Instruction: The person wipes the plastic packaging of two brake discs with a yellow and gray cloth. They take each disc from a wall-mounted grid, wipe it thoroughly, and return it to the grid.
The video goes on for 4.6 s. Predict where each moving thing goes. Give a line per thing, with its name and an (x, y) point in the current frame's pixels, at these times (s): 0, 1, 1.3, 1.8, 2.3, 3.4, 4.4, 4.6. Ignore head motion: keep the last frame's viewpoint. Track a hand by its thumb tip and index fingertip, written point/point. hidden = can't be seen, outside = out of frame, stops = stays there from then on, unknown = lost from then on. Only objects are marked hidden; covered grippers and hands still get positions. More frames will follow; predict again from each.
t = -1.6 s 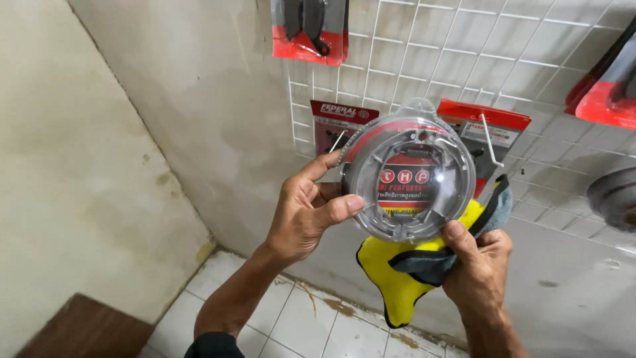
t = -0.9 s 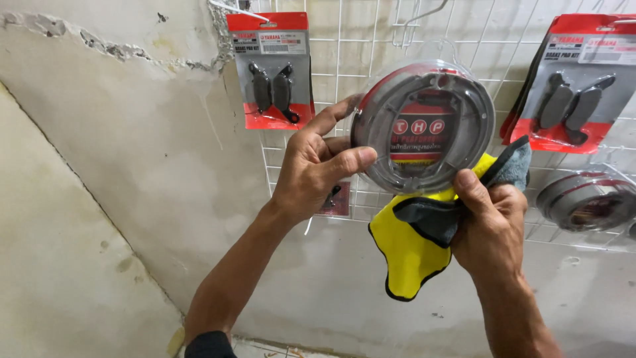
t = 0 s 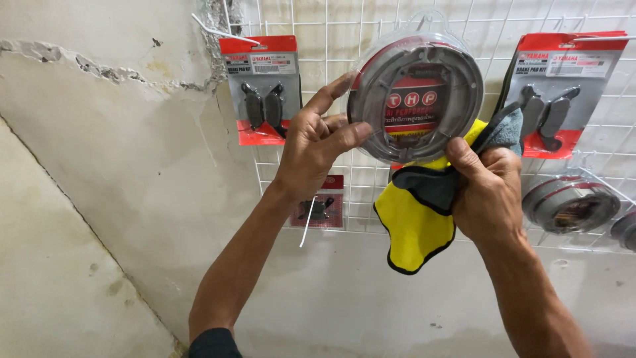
round brake part in clear plastic pack: (416, 97) (410, 91) (411, 96) (401, 107) (399, 98) (380, 91) (384, 90) (387, 96)
yellow and gray cloth: (429, 204) (425, 202) (425, 210) (423, 211) (420, 194) (407, 188) (425, 313) (443, 330)
left hand: (362, 135)/(357, 75) (353, 124)/(350, 70) (351, 124)/(352, 76) (352, 124)/(350, 90) (359, 109)/(356, 79) (348, 98)/(346, 81) (351, 105)/(343, 88) (351, 105)/(339, 87)
right hand: (458, 143)/(436, 145) (457, 136)/(442, 150) (463, 141)/(451, 157) (443, 143)/(437, 163) (425, 122)/(429, 146) (420, 132)/(419, 137) outside/(420, 328) outside/(440, 349)

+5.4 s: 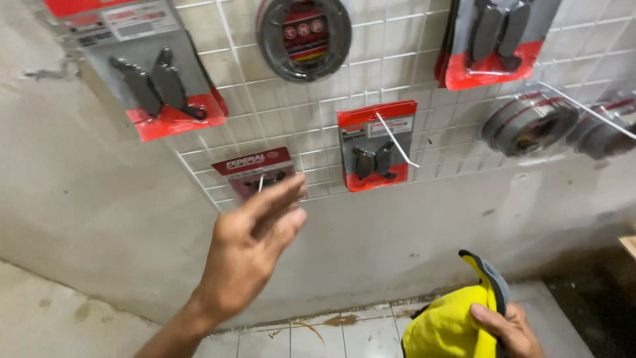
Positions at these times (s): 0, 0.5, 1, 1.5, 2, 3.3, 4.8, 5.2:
round brake part in clear plastic pack: (535, 126) (535, 126) (535, 126) (535, 126) (535, 126) (557, 141) outside outside
yellow and gray cloth: (459, 318) (478, 327) (540, 349) (576, 315) (575, 266) (582, 193) outside outside
left hand: (301, 223)/(302, 180) (409, 354)/(424, 318) (491, 333)/(483, 299) (546, 310)/(539, 295) (506, 243)/(495, 226) (545, 163)/(523, 136) (624, 242)/(597, 201) outside/(611, 208)
right hand: (479, 319)/(477, 322) (482, 337)/(495, 352) (551, 333)/(551, 309) (578, 285)/(581, 304) (572, 237)/(562, 230) (587, 163)/(590, 147) outside outside

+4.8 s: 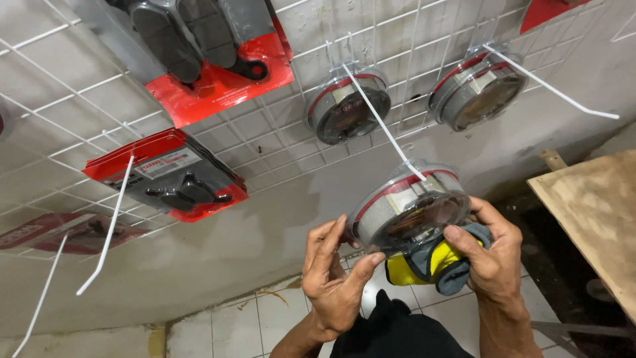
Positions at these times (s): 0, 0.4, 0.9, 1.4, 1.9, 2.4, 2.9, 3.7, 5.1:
round brake part in clear plastic pack: (409, 212) (415, 231) (428, 253) (390, 264) (368, 241) (358, 238) (372, 246) (365, 243) (359, 219)
yellow and gray cloth: (435, 261) (445, 285) (452, 306) (423, 317) (418, 307) (442, 282) (405, 242) (393, 246) (380, 251)
left hand: (380, 256)/(347, 217) (383, 277)/(347, 232) (390, 303)/(348, 253) (379, 302)/(359, 259) (341, 251)/(352, 231) (338, 257)/(348, 226) (359, 263)/(381, 266) (333, 259)/(363, 237) (325, 231)/(351, 216)
right hand: (450, 234)/(449, 203) (462, 256)/(462, 220) (476, 272)/(475, 233) (434, 274)/(436, 253) (428, 280)/(433, 255) (480, 268)/(457, 256) (373, 277)/(388, 230) (393, 224)/(396, 242) (370, 281)/(366, 256)

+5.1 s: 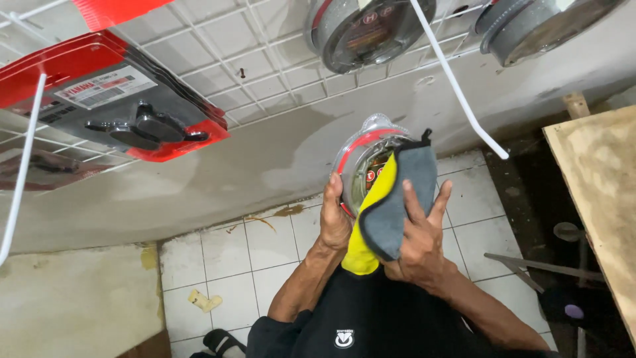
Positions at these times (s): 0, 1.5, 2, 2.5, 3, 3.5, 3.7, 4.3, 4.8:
round brake part in clear plastic pack: (376, 167) (386, 185) (380, 211) (387, 213) (388, 216) (384, 199) (373, 173) (389, 185) (381, 180)
yellow and gray cloth: (395, 204) (414, 194) (411, 200) (415, 201) (422, 201) (418, 192) (404, 218) (422, 213) (424, 211)
left hand: (332, 175)/(363, 160) (335, 190)/(375, 176) (346, 185)/(382, 182) (361, 184)/(392, 192) (359, 185)/(390, 197) (329, 180)/(371, 171) (313, 189)/(349, 158) (363, 188)/(374, 157) (352, 198)/(355, 160)
right hand: (380, 235)/(378, 207) (427, 177)/(417, 172) (410, 189)/(402, 171) (421, 190)/(417, 188) (420, 195)/(419, 191) (428, 174)/(414, 193) (428, 189)/(406, 217) (444, 180)/(423, 209) (442, 189)/(418, 213)

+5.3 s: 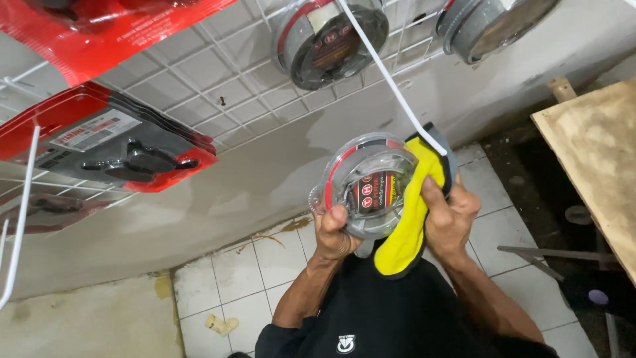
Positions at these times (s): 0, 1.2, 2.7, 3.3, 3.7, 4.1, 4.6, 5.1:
round brake part in clear plastic pack: (369, 187) (380, 218) (374, 199) (371, 218) (362, 177) (364, 181) (371, 194) (376, 220)
yellow and gray cloth: (417, 199) (410, 199) (423, 207) (395, 197) (407, 216) (420, 209) (424, 202) (401, 184)
left hand: (345, 209)/(348, 173) (385, 212)/(383, 215) (361, 216)/(355, 183) (374, 225)/(379, 206) (335, 199)/(338, 165) (347, 207)/(340, 169) (351, 224)/(355, 182) (378, 227)/(382, 209)
right hand: (419, 183)/(413, 203) (404, 197)/(405, 188) (431, 190)/(429, 186) (389, 195)/(393, 192) (412, 207)/(406, 225) (419, 201)/(413, 227) (418, 194)/(423, 220) (392, 184)/(397, 181)

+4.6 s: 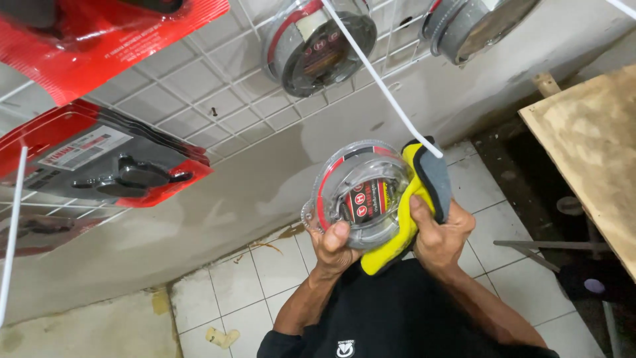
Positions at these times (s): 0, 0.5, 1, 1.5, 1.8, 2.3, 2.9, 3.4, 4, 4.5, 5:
round brake part in clear plastic pack: (362, 196) (368, 221) (364, 182) (385, 194) (372, 183) (368, 184) (369, 180) (377, 180) (372, 193) (363, 194) (367, 177)
yellow and gray cloth: (415, 201) (390, 184) (408, 206) (434, 173) (435, 193) (417, 202) (413, 204) (423, 194) (401, 180) (394, 198) (398, 206)
left hand: (343, 227)/(345, 185) (371, 229)/(374, 210) (361, 222)/(360, 194) (357, 197)/(372, 171) (349, 196)/(355, 163) (354, 203)/(352, 172) (357, 199)/(357, 173) (361, 196)/(364, 171) (369, 206)/(371, 191) (348, 204)/(362, 188) (340, 198)/(355, 178)
right hand: (408, 193)/(415, 218) (381, 186)/(387, 182) (415, 180)/(399, 185) (428, 162)/(427, 195) (423, 202)/(411, 215) (409, 214)/(406, 188) (404, 215)/(401, 187) (416, 209)/(413, 177) (384, 212)/(384, 169) (382, 218)/(379, 176) (379, 262)/(377, 220)

